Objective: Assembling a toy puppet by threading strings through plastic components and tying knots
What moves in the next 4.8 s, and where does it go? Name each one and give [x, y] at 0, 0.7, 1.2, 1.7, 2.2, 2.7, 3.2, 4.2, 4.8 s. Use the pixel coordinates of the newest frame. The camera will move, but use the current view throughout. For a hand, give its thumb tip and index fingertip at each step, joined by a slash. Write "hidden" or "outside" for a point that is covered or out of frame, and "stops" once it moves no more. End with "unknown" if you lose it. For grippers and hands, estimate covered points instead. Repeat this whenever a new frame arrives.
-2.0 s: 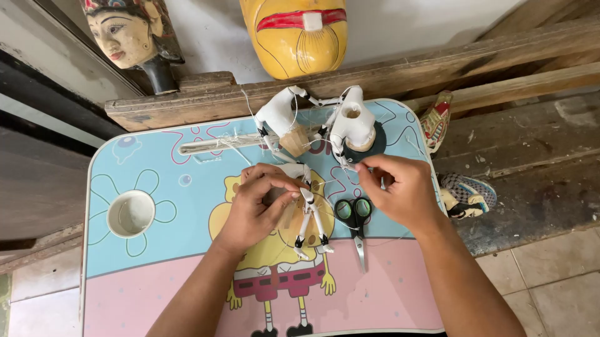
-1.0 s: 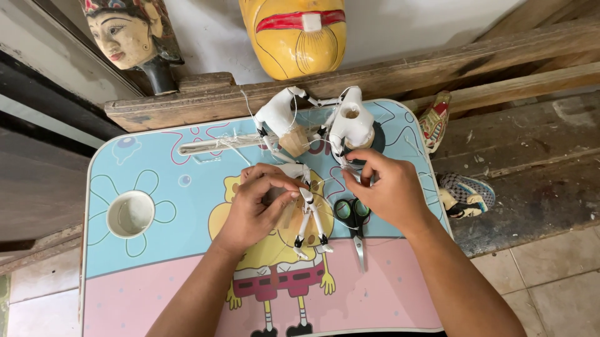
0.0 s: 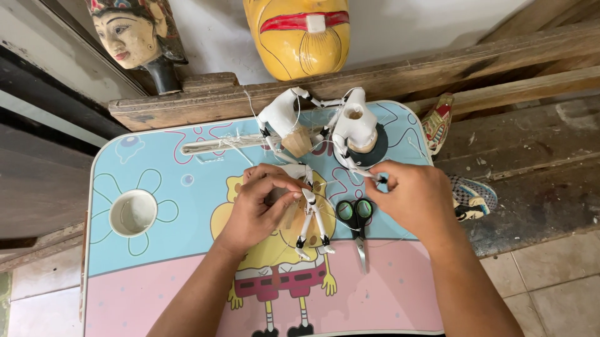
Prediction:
thin white string: [330, 205] [330, 205] [331, 206] [328, 202] [327, 194] [329, 194] [328, 190] [330, 188] [325, 187]
right hand: [374, 181]/[372, 174] [385, 162]/[386, 152] [381, 158]/[379, 153] [334, 183]/[325, 180] [340, 195]/[338, 196] [351, 196]/[354, 201] [359, 189]/[364, 192] [353, 188]/[343, 188] [352, 184]/[333, 185]

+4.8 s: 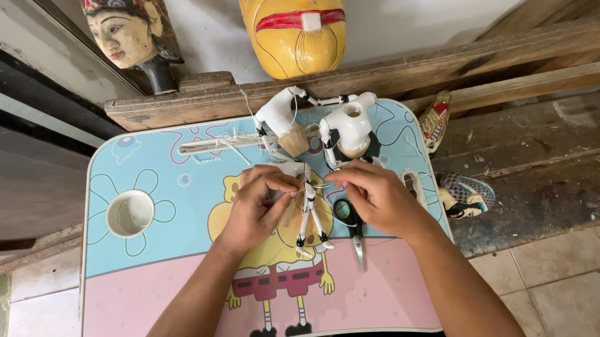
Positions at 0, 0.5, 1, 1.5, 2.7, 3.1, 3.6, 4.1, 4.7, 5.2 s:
white puppet torso with wooden waist: [288, 176] [288, 176] [288, 176] [288, 176] [288, 176] [288, 176] [288, 176] [280, 187] [280, 187] [269, 194]
white and black jointed puppet arm: [317, 219] [317, 219] [318, 219] [326, 221] [334, 216] [330, 220] [330, 226] stops
thin white string: [322, 186] [322, 189] [312, 193] [302, 197] [310, 188] [304, 190] [303, 193] [314, 185] stops
left hand: [296, 189]/[295, 190] [297, 192]/[295, 194] [299, 196]/[296, 201] [295, 196]/[287, 198] [285, 190]/[274, 191] [287, 190]/[274, 191] [297, 194]/[283, 192] [254, 198]/[265, 156] [260, 184]/[267, 163] [261, 182]/[259, 167]
right hand: [348, 183]/[330, 184] [331, 190]/[311, 177] [312, 205]/[308, 189] [316, 207]/[310, 191] [331, 193]/[325, 179] [325, 198]/[317, 175] [312, 192]/[303, 192] [324, 179]/[318, 180] [321, 182]/[317, 183] [319, 182]/[315, 182]

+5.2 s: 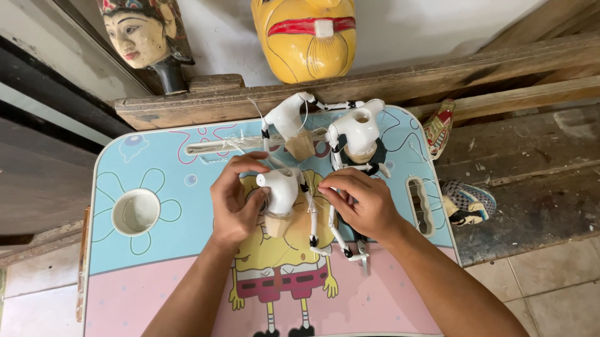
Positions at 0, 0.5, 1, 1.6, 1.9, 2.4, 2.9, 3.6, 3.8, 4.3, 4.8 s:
white puppet torso with wooden waist: [279, 197] [275, 196] [287, 201] [295, 196] [295, 196] [297, 196] stops
thin white string: [318, 190] [319, 188] [322, 190] [321, 196] [324, 196] [323, 198] [325, 198] [326, 199] [326, 198] [325, 206] hidden
left hand: [268, 184]/[268, 169] [261, 192]/[239, 183] [290, 204]/[269, 207] [303, 208]/[304, 210] [304, 205]/[304, 208] [307, 208]/[307, 209] [309, 210]/[311, 214] [310, 215]/[313, 217] [310, 210]/[316, 215] [318, 207]/[326, 205] [320, 214]/[329, 211]
right hand: [326, 186]/[323, 186] [328, 185]/[324, 185] [330, 187]/[326, 187] [329, 195]/[328, 196] [330, 197]/[330, 199] [329, 199]/[329, 201] [331, 199]/[333, 201] [331, 198]/[332, 201] [330, 199]/[330, 202] [331, 202]/[332, 199] [330, 209]/[334, 203]

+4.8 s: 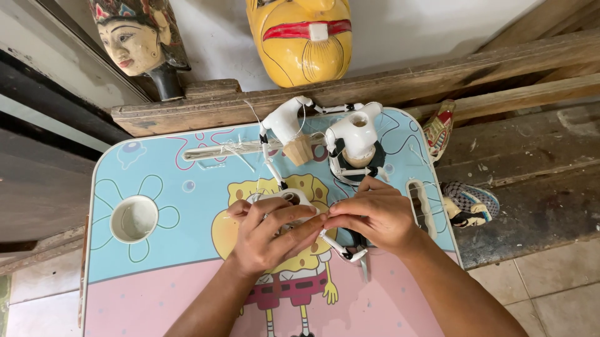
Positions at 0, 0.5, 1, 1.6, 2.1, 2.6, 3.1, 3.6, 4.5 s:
white and black jointed puppet arm: [333, 243] [336, 246] [335, 246] [332, 243] [339, 243] [326, 245] [328, 240] [349, 246] [354, 240]
left hand: [316, 221]/[325, 218] [320, 223]/[328, 230] [319, 224]/[326, 226] [318, 221]/[325, 225] [322, 222]/[326, 223] [320, 223]/[319, 222] [320, 221]/[318, 218] [320, 219]/[319, 217] [305, 213]/[304, 220]
right hand: [326, 216]/[329, 209] [327, 224]/[330, 209] [328, 224]/[330, 206] [343, 219]/[332, 202] [348, 213]/[332, 204] [337, 215]/[326, 206] [341, 215]/[328, 204] [328, 221]/[318, 211] [332, 215]/[332, 201]

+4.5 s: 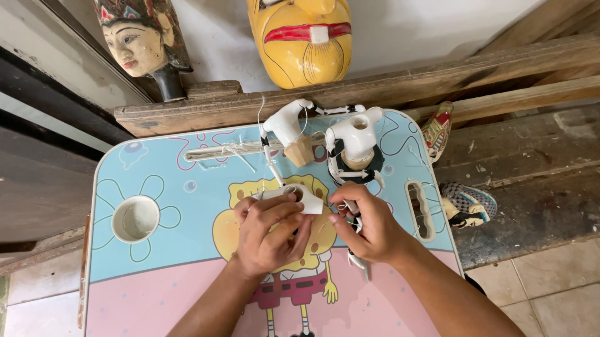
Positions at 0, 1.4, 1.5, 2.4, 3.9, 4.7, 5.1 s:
white puppet torso with wooden waist: [300, 201] [308, 211] [310, 212] [313, 216] [321, 214] [315, 207] [313, 207]
left hand: [306, 211]/[305, 218] [318, 222]/[301, 238] [319, 225]/[302, 239] [306, 218]/[305, 223] [304, 202]/[304, 212] [300, 212]/[303, 210] [297, 215]/[297, 212]
right hand: [332, 213]/[332, 201] [331, 229]/[333, 202] [330, 227]/[329, 206] [328, 232]/[330, 212] [329, 225]/[332, 208] [329, 216]/[331, 198] [330, 216]/[331, 197]

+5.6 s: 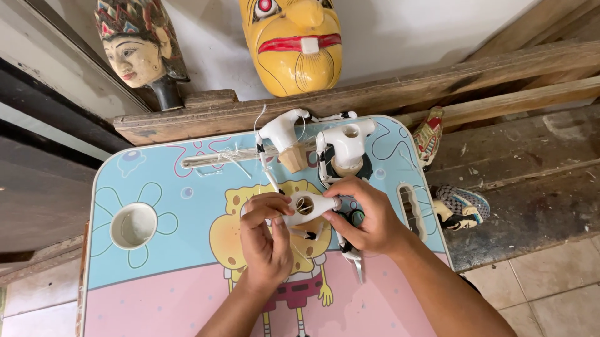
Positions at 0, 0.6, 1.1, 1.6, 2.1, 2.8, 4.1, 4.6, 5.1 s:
thin white string: [300, 209] [295, 212] [294, 212] [307, 202] [308, 206] [311, 203] hidden [306, 201] [312, 200]
left hand: [276, 219]/[277, 218] [266, 220]/[267, 219] [262, 219]/[265, 220] [282, 215]/[281, 214] [296, 215]/[296, 216] [315, 211]/[306, 191] [299, 205]/[303, 203] [303, 212]/[304, 208] [321, 212]/[308, 207]
right hand: [327, 213]/[328, 196] [329, 212]/[329, 196] [334, 210]/[332, 194] [326, 215]/[325, 196] [325, 206]/[320, 196] [335, 200]/[330, 198] [316, 215]/[322, 194] [313, 219]/[316, 197] [322, 200]/[323, 199]

